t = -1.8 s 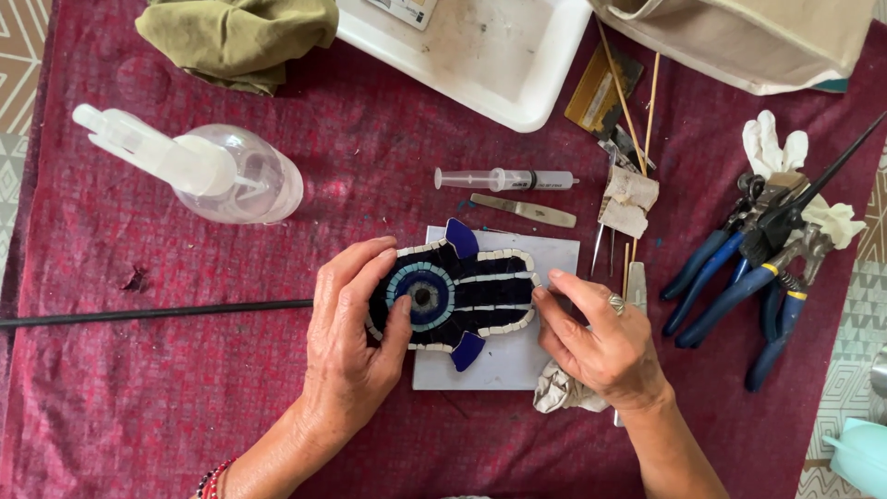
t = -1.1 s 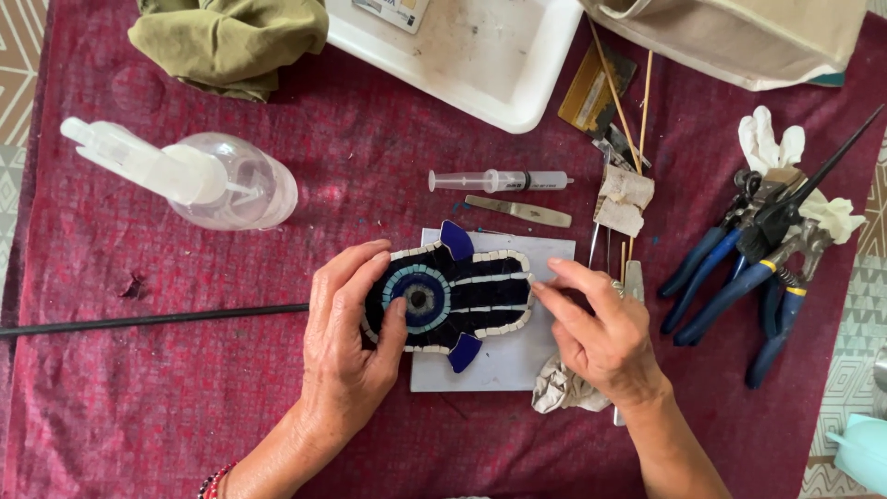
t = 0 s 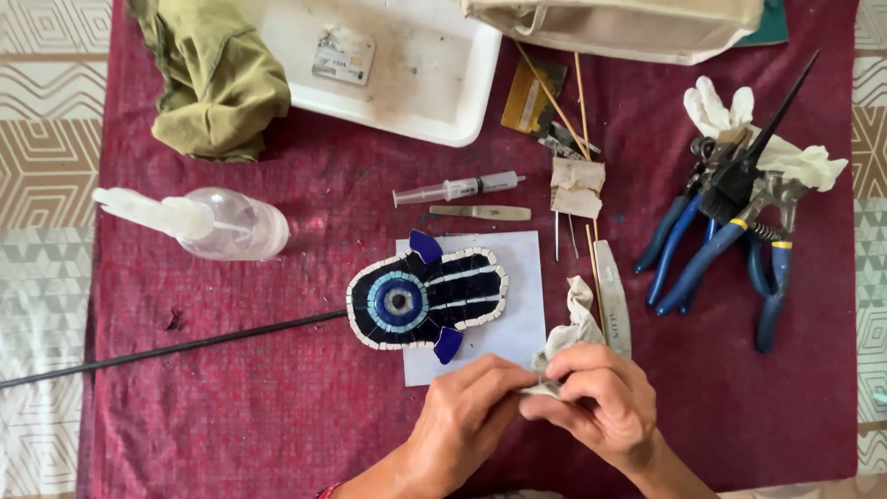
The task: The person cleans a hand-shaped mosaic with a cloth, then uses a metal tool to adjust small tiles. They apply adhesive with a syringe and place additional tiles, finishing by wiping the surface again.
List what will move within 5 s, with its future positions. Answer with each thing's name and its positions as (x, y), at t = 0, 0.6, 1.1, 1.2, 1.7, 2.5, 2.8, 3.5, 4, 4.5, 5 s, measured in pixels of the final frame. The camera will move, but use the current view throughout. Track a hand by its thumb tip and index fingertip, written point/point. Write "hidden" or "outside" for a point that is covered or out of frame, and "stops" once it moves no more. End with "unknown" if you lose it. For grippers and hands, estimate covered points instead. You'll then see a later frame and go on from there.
crumpled white cloth rag: (570, 347) (577, 348) (547, 323) (546, 325) (556, 341) (557, 345) (554, 336) (550, 320) (545, 311) (536, 299) (539, 303)
left hand: (527, 392)/(535, 378) (509, 390)/(525, 376) (515, 392)/(525, 381) (515, 391)/(526, 378) (515, 393)/(529, 376) (519, 397)/(532, 381) (490, 379)/(499, 363) (502, 387)/(510, 378) (507, 392)/(511, 383) stops
right hand: (529, 410)/(565, 394) (565, 303)/(577, 316) (525, 284)/(504, 277) (523, 279)/(500, 276) (538, 285)/(522, 272) (528, 279)/(506, 269) (535, 280)/(508, 273) (536, 280)/(510, 280) (508, 285)/(502, 289) (518, 282)/(497, 278) (515, 288)/(498, 283)

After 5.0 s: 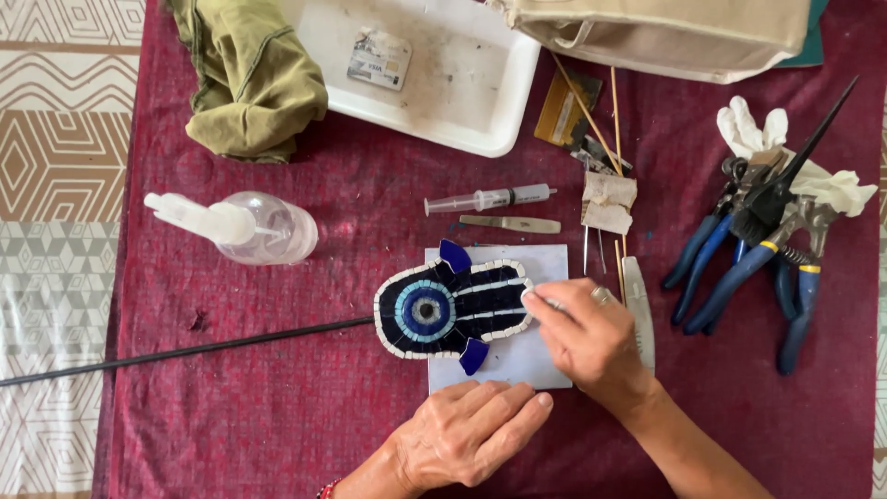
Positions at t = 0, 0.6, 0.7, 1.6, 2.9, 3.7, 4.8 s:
crumpled white cloth rag: (561, 316) (606, 313) (607, 314) (605, 317) (552, 412) (586, 427) (564, 420)
left hand: (536, 410)/(541, 402) (438, 321)/(423, 283) (431, 319)/(405, 278) (429, 322)/(401, 280) (545, 397)/(561, 391) (573, 436)/(572, 420) (543, 407)/(541, 412)
right hand: (543, 302)/(527, 296) (545, 312)/(531, 297) (533, 314)/(533, 307) (548, 326)/(532, 318) (555, 443)/(550, 376) (586, 434)/(612, 437) (555, 429)/(584, 434)

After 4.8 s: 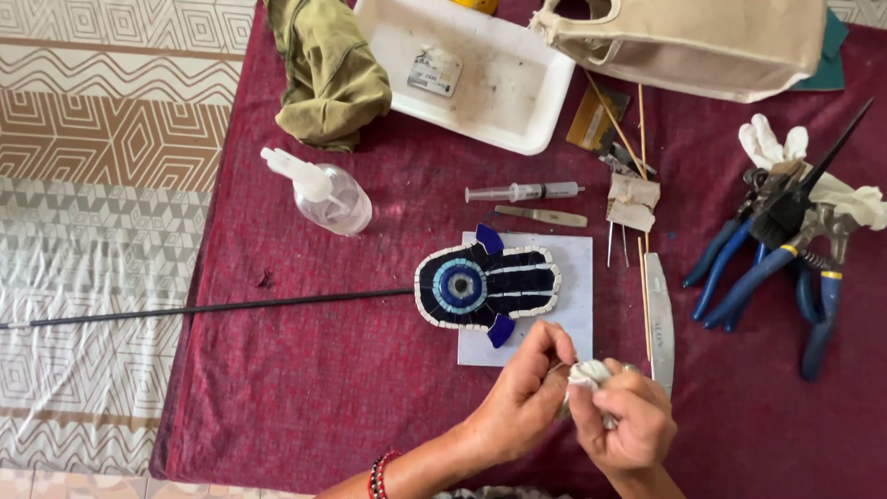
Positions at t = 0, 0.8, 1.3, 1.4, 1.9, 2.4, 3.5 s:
crumpled white cloth rag: (588, 380) (586, 355) (601, 361) (595, 362) (565, 322) (612, 341) (597, 351)
left hand: (569, 364)/(567, 365) (583, 359)/(600, 307) (602, 381)/(597, 302) (601, 383)/(593, 302) (586, 360)/(572, 282) (619, 378)/(618, 314) (563, 383)/(559, 294)
right hand: (578, 393)/(606, 398) (586, 372)/(621, 342) (601, 367)/(636, 351) (593, 384)/(636, 352) (612, 353)/(655, 339) (662, 408)/(667, 324) (620, 348)/(619, 343)

